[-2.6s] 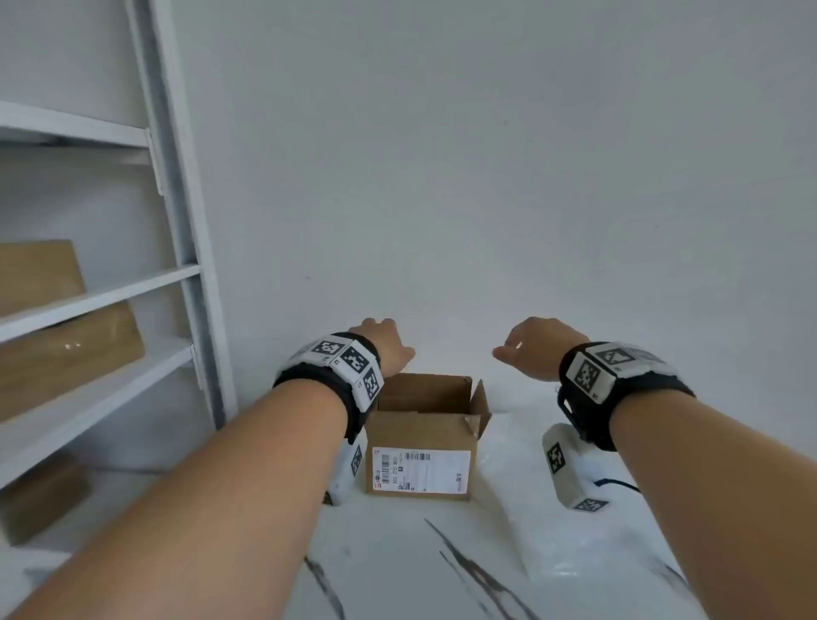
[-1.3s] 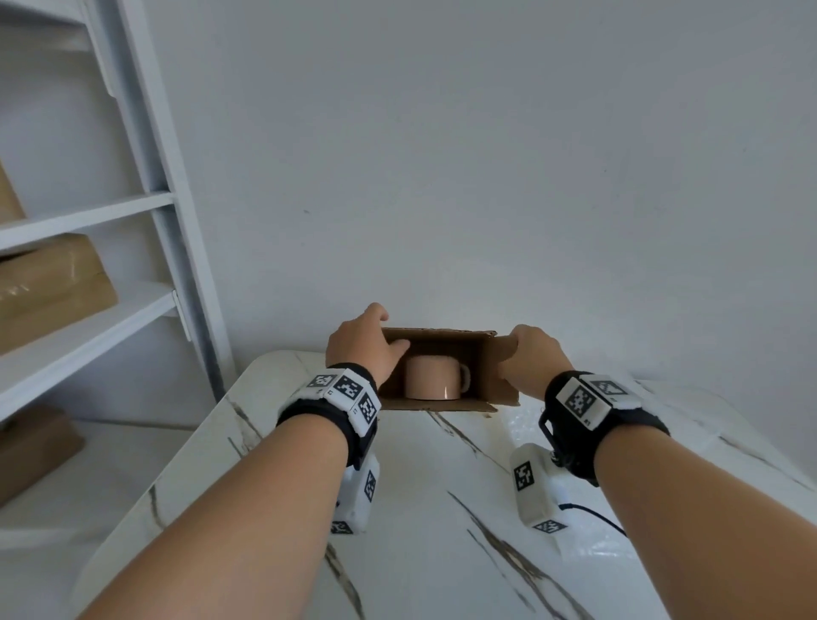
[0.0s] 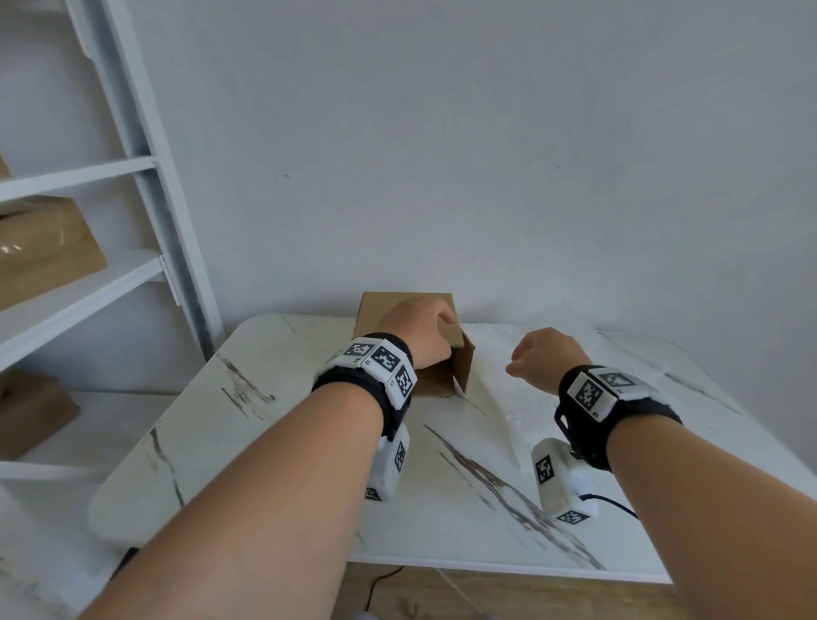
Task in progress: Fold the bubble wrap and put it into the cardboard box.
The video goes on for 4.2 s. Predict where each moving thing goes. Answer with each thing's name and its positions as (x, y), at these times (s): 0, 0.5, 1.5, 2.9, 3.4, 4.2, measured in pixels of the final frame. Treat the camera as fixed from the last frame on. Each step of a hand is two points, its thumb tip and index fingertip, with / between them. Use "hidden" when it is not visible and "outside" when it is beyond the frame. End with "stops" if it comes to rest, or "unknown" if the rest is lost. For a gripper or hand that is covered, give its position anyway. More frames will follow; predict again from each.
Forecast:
small open cardboard box: (415, 340) (413, 338) (415, 375) stops
clear bubble wrap sheet: (526, 403) (542, 348) (446, 233) (436, 318) (426, 293) (423, 353)
left hand: (435, 345)/(454, 318) (447, 356)/(464, 330) (465, 214)/(468, 248) (404, 332)/(391, 301) (407, 279)/(393, 280) (391, 329)/(409, 304)
right hand: (511, 365)/(515, 363) (506, 386)/(514, 381) (486, 239)/(468, 254) (486, 301)/(491, 283) (473, 274)/(460, 287) (446, 345)/(441, 343)

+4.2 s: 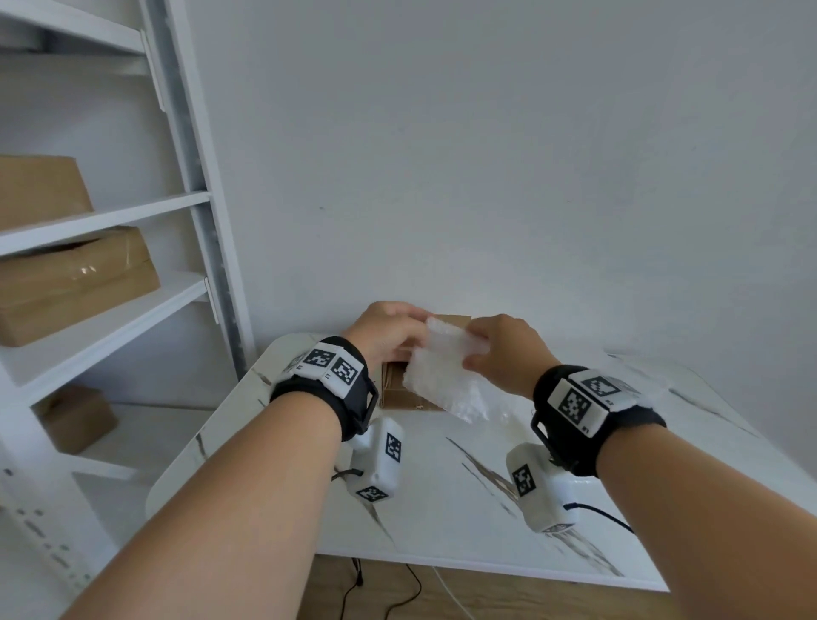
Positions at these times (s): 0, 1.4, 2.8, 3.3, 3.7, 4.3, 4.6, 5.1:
small open cardboard box: (411, 373) (439, 366) (438, 356) (439, 365) (437, 352) (434, 350) stops
clear bubble wrap sheet: (446, 371) (424, 369) (429, 359) (429, 364) (434, 353) (424, 359) (414, 356) (407, 357)
left hand: (419, 345)/(435, 323) (427, 321)/(411, 328) (426, 311)/(418, 322) (430, 316)/(420, 324) (425, 343)/(407, 315) (419, 342)/(407, 319) (423, 323)/(410, 315) (402, 316)/(406, 310)
right hand: (470, 360)/(466, 359) (453, 342)/(436, 323) (463, 359)/(462, 340) (465, 357)/(472, 282) (460, 365)/(479, 287) (454, 339)/(426, 334) (449, 361)/(420, 343) (439, 362)/(435, 364)

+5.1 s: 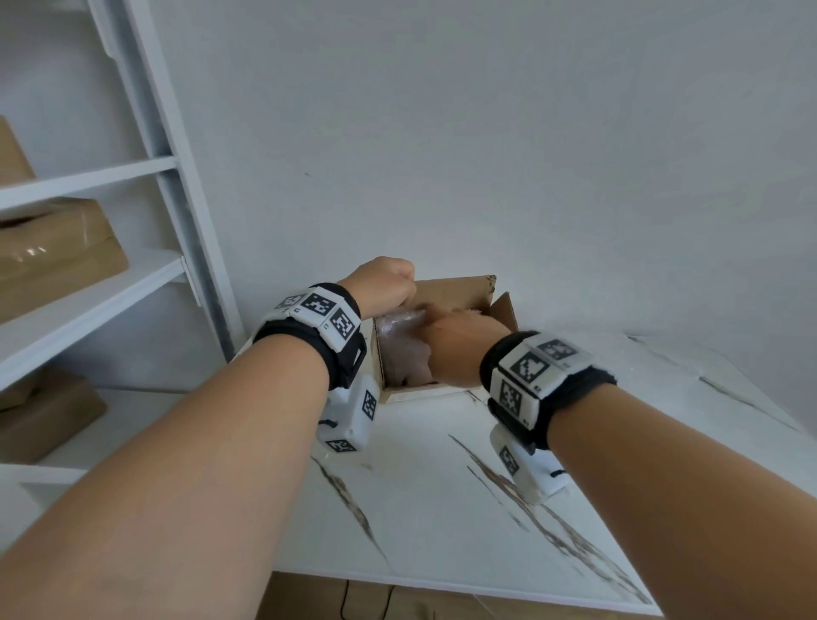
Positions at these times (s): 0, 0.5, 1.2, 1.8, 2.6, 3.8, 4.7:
small open cardboard box: (434, 335) (433, 335) (431, 349) (432, 347) (428, 347) (440, 350) (450, 356)
clear bubble wrap sheet: (403, 348) (410, 350) (422, 342) (412, 344) (395, 348) (423, 344) (417, 347)
left hand: (398, 301)/(402, 294) (402, 296)/(404, 297) (402, 320)/(408, 300) (399, 319)/(417, 307) (400, 310)/(413, 300) (403, 306)/(416, 306) (407, 307)/(418, 301)
right hand: (440, 354)/(436, 354) (437, 339)/(402, 333) (452, 321)/(454, 333) (451, 347)/(453, 350) (410, 342)/(410, 351) (457, 326)/(457, 334) (453, 342)/(441, 346)

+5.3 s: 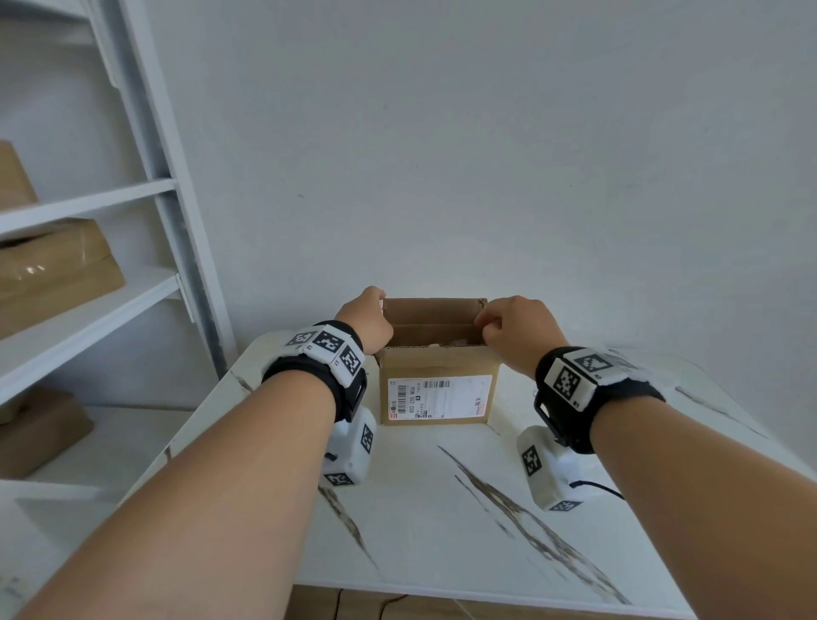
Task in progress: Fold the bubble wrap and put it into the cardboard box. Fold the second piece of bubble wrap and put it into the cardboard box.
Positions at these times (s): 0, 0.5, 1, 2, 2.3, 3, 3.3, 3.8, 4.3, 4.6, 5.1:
small open cardboard box: (438, 367) (457, 373) stops
clear bubble wrap sheet: (523, 415) (523, 415) (523, 415) (533, 294) (466, 305) (440, 284) (443, 302) (452, 278) (440, 234) (440, 256) (445, 272)
left hand: (380, 331)/(384, 294) (437, 288)/(445, 269) (487, 307)/(496, 306) (508, 213)/(491, 195) (453, 290)/(466, 251) (380, 279)/(416, 223) (402, 286)/(410, 236) (411, 286)/(391, 253) (420, 217)/(414, 222) (418, 199)/(425, 221) (406, 271)/(433, 234)
right hand: (498, 323)/(475, 326) (551, 317)/(527, 319) (538, 436)/(557, 393) (558, 261)/(558, 269) (498, 287)/(494, 287) (496, 324)/(476, 289) (516, 306)/(507, 268) (515, 234)/(515, 225) (484, 219)/(473, 215) (504, 264)/(477, 263) (479, 266)/(460, 226)

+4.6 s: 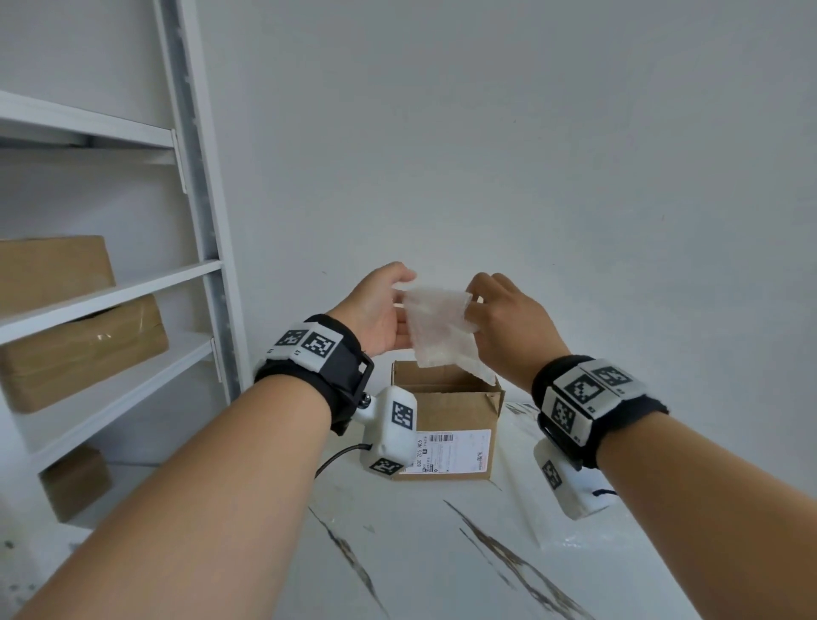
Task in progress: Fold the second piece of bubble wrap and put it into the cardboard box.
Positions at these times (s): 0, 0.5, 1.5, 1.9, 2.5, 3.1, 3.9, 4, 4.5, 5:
clear bubble wrap sheet: (442, 330) (447, 342) (449, 391) (445, 412) (466, 392) (461, 356) (470, 346) (468, 355) (470, 391) (457, 414)
left hand: (424, 284)/(430, 301) (414, 339)/(437, 309) (416, 443)/(422, 382) (401, 420)/(417, 400) (401, 416)/(421, 389) (456, 349)/(451, 349) (437, 367)/(455, 358) (429, 370)/(451, 366) (445, 428)/(424, 373) (442, 433)/(425, 375)
right hand: (495, 334)/(473, 334) (475, 336)/(458, 302) (481, 395)/(467, 386) (479, 408)/(480, 407) (492, 386)/(480, 393) (478, 353)/(475, 351) (460, 347)/(465, 335) (476, 354)/(472, 332) (473, 382)/(468, 378) (467, 405)/(463, 410)

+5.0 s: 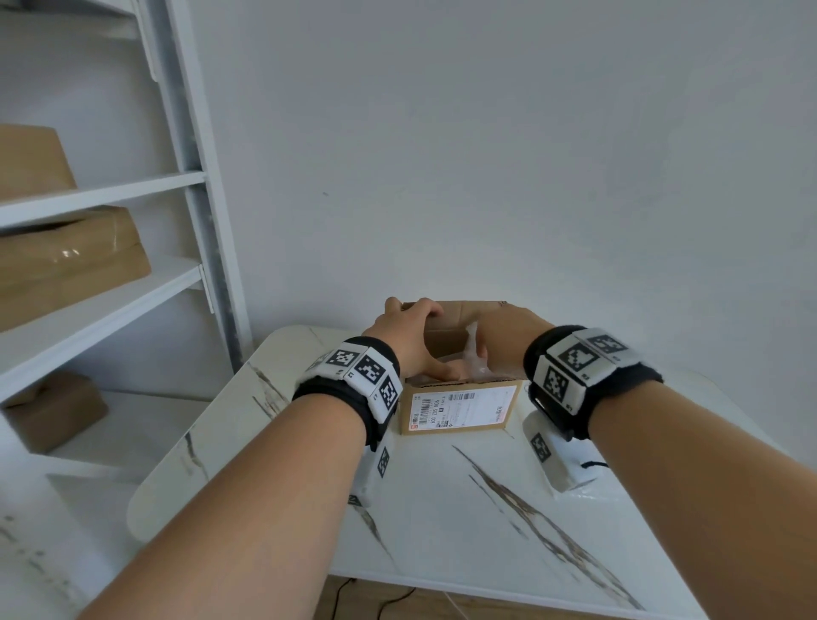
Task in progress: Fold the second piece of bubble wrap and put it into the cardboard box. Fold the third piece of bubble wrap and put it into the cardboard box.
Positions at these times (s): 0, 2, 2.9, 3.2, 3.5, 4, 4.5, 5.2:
small open cardboard box: (460, 377) (457, 374) (487, 379) stops
clear bubble wrap sheet: (562, 460) (562, 460) (562, 460) (562, 460) (562, 460) (594, 415) (643, 247) (527, 325)
left hand: (456, 377)/(439, 314) (458, 375)/(441, 313) (500, 326)/(495, 317) (537, 339)/(518, 338) (535, 335)/(513, 344) (535, 336)/(509, 349) (502, 288)/(489, 270) (449, 268)/(452, 242)
right hand: (486, 348)/(480, 353) (484, 365)/(486, 361) (569, 326)/(556, 338) (582, 383)/(578, 386) (526, 449)/(555, 427) (589, 384)/(586, 394) (634, 244)/(616, 237) (575, 297)/(550, 246)

